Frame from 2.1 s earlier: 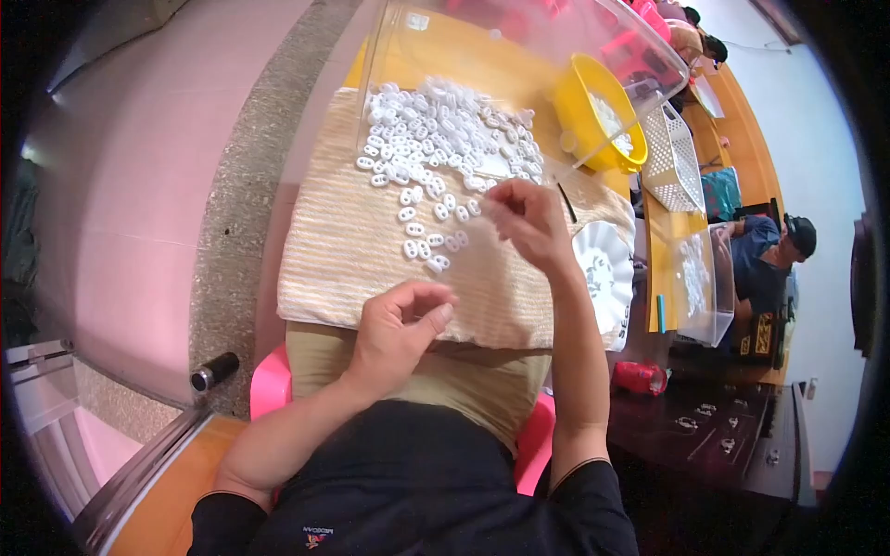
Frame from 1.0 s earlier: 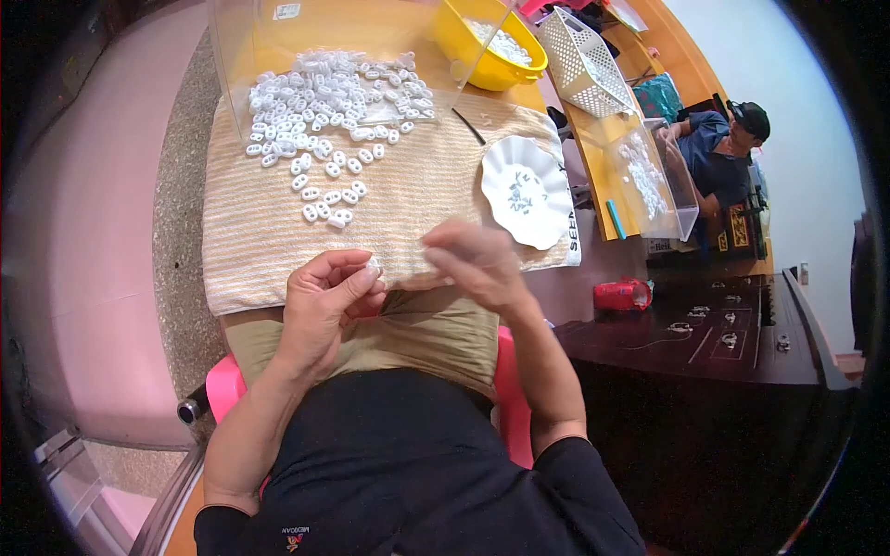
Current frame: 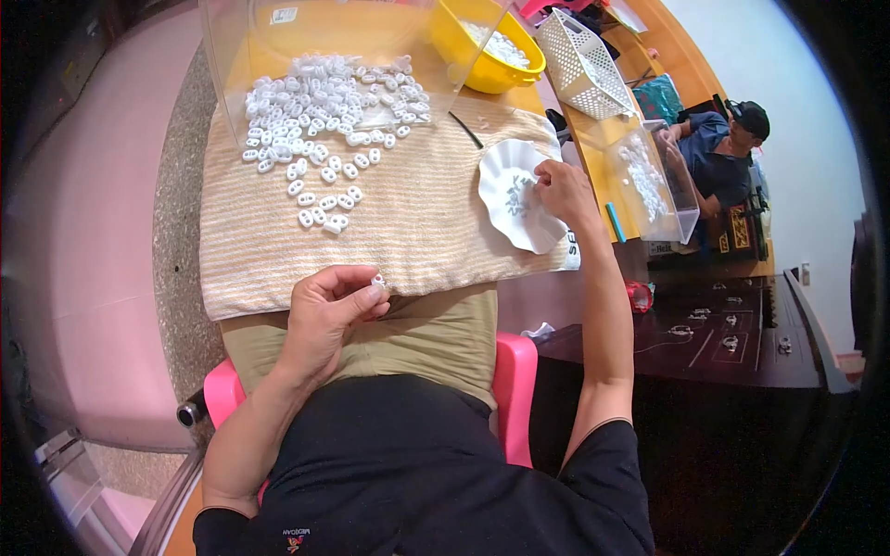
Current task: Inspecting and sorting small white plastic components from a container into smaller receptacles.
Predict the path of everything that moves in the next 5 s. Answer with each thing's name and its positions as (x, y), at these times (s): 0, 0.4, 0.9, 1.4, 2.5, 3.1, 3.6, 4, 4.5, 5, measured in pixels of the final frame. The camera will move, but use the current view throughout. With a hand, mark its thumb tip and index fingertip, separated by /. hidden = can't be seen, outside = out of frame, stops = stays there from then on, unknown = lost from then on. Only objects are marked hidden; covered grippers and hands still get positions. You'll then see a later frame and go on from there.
small white plastic insert: (378, 282) (380, 284) (382, 285) (382, 284) (385, 304) (386, 304) (393, 303) (396, 298) stops
left hand: (374, 290)/(375, 272) (376, 292)/(375, 275) (380, 293)/(378, 276) (378, 289)/(379, 277) (385, 302)/(386, 304) (380, 302)/(383, 306) (389, 304)/(386, 305) (390, 301)/(389, 303) (393, 301)/(394, 303) (391, 300)/(398, 303)
right hand: (545, 182)/(540, 173) (545, 191)/(543, 183) (542, 201)/(543, 198) (527, 204)/(524, 196) (406, 315)/(408, 302) (405, 319)/(406, 306) (402, 307)/(392, 312) (418, 295)/(417, 288) (516, 200)/(520, 197) (418, 306)/(414, 287)

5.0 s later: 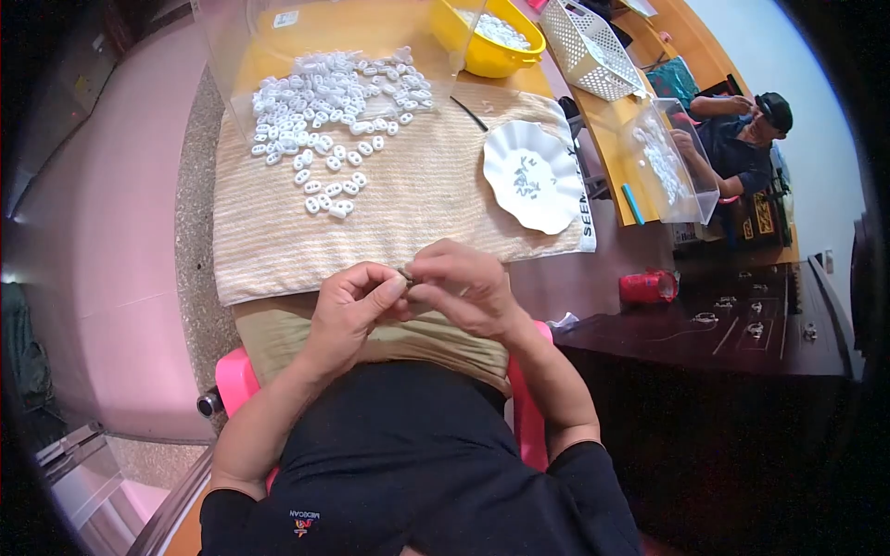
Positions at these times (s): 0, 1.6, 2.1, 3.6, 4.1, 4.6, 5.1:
small white plastic insert: (405, 278) (399, 274) (397, 274) (401, 277) (401, 277) (390, 264) (367, 250)
left hand: (394, 280)/(402, 284) (391, 277)/(395, 264) (392, 278)/(396, 268) (400, 283)/(403, 273) (399, 283)/(403, 273) (385, 271)/(387, 260) (363, 258)/(363, 248)
right hand: (421, 286)/(416, 267) (415, 275)/(410, 273) (412, 277)/(408, 276) (413, 274)/(413, 282) (411, 272)/(409, 284) (415, 251)/(409, 251) (370, 191)/(360, 180)

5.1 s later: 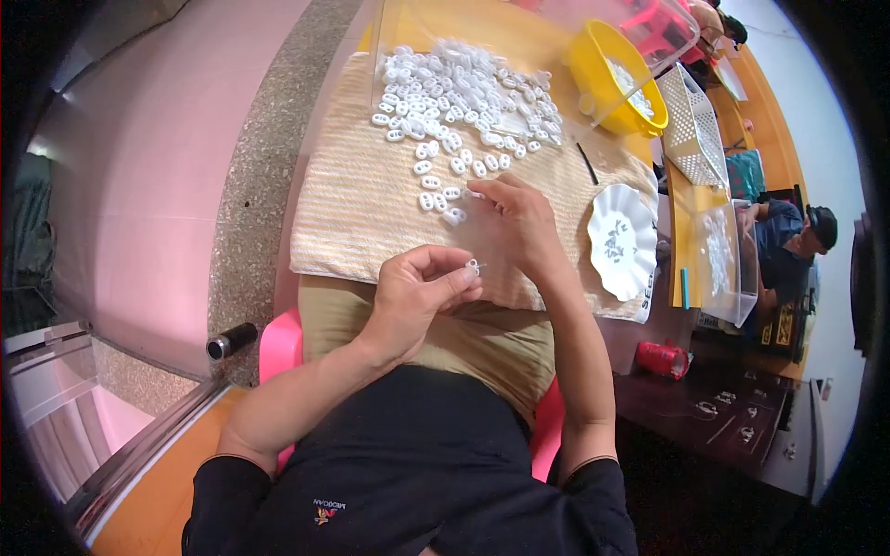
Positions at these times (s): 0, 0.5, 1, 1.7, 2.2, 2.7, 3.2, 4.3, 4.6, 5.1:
white oval two-hole plastic shell: (471, 192) (486, 213) (499, 234) (483, 253) (482, 254) (478, 257) (477, 259) (479, 268) stops
right hand: (483, 205)/(477, 190) (493, 226)/(487, 212) (507, 247)/(501, 225) (485, 270)/(480, 241) (482, 271)/(478, 243) (478, 274)/(474, 246) (478, 279)/(472, 251) (480, 289)/(472, 261) (481, 295)/(473, 268) (477, 298)/(471, 267)

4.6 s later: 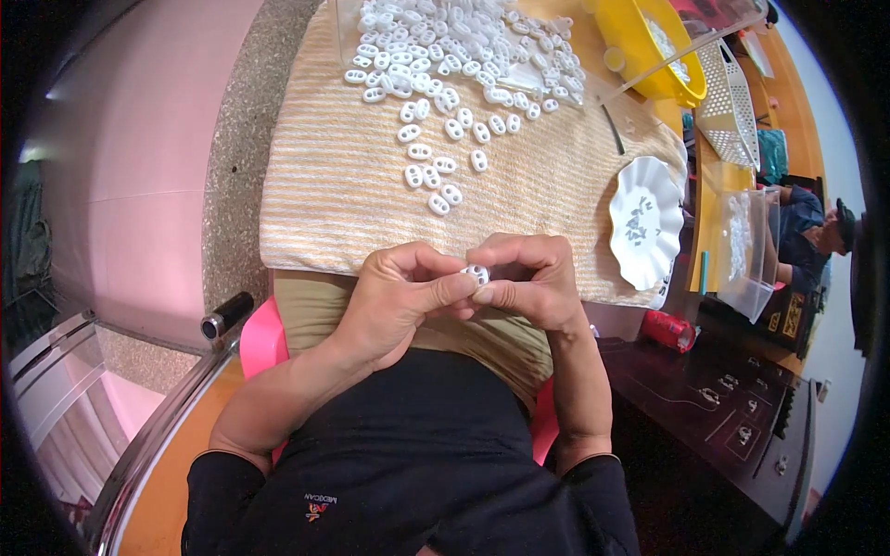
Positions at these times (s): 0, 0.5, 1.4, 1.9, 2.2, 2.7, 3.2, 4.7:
right hand: (479, 294)/(471, 261) (474, 300)/(468, 259) (470, 309)/(468, 275) (669, 160)/(669, 153) (715, 87)/(720, 82) (520, 182)/(517, 165) (471, 178)/(471, 160) (569, 121)/(569, 103)

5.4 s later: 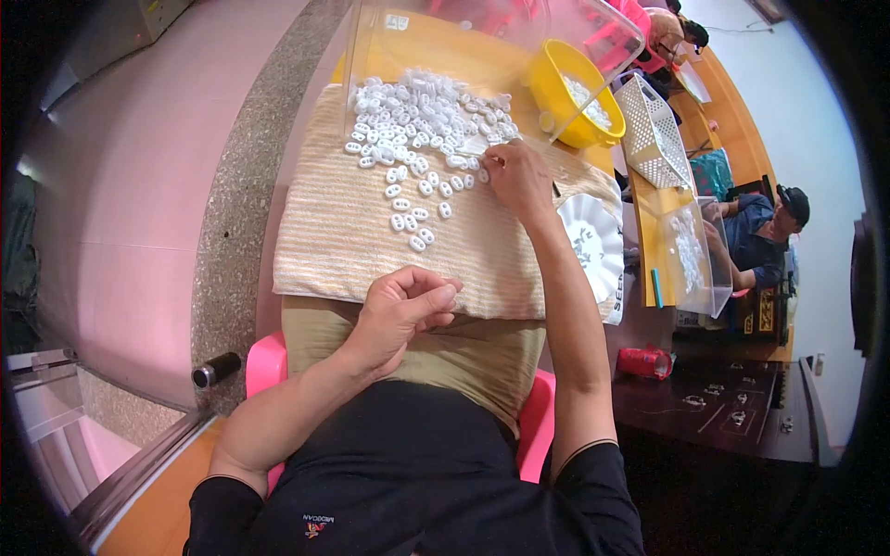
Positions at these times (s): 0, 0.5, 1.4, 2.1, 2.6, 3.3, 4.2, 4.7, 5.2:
small white plastic insert: hidden hidden (449, 286) (457, 300) (456, 303) (456, 306) (458, 305) stops
left hand: (446, 290)/(447, 287) (445, 284)/(442, 281) (445, 292)/(446, 281) (454, 304)/(454, 294) stops
right hand: (491, 161)/(489, 160) (479, 219)/(478, 214) (456, 287)/(450, 278) (612, 253)/(613, 247) (608, 249)/(606, 239) (602, 251)/(600, 250) (603, 251)/(600, 242) (506, 299)/(505, 296) (479, 303)/(473, 303)

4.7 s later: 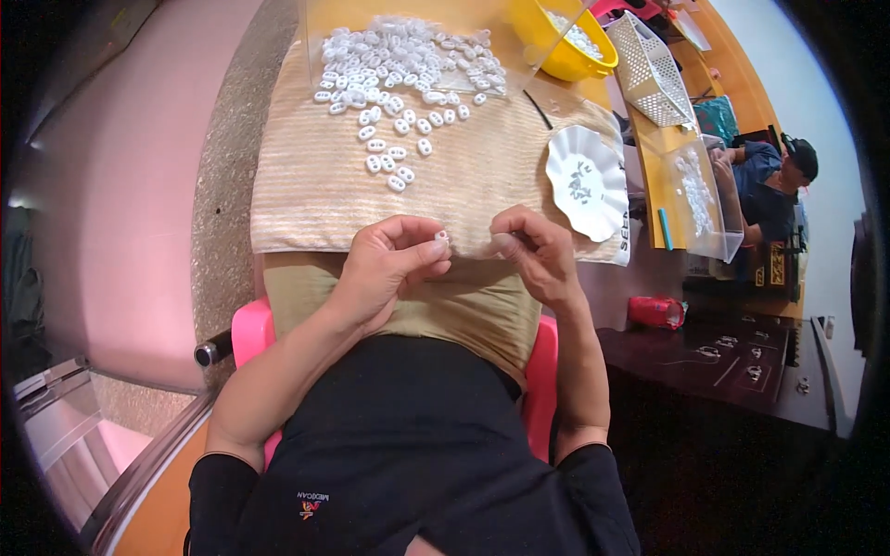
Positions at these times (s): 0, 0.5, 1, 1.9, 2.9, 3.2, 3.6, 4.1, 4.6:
white oval two-hole plastic shell: (463, 111) (463, 111) (463, 111) (463, 111) (463, 111) (463, 111) (464, 113) (469, 139) (476, 151)
left hand: (442, 243)/(442, 233) (440, 246)/(443, 230) (441, 248)/(445, 234) (440, 251)/(443, 238) (438, 244)/(442, 231) (431, 239)/(434, 226) (429, 238)/(432, 225) stops
right hand: (498, 237)/(496, 234) (468, 243)/(462, 243) (465, 242)/(460, 243) (456, 243)/(456, 249) (468, 232)/(460, 233) (483, 146)/(483, 145) (466, 118)/(472, 110) (478, 148)/(477, 139) (483, 161)/(480, 147)

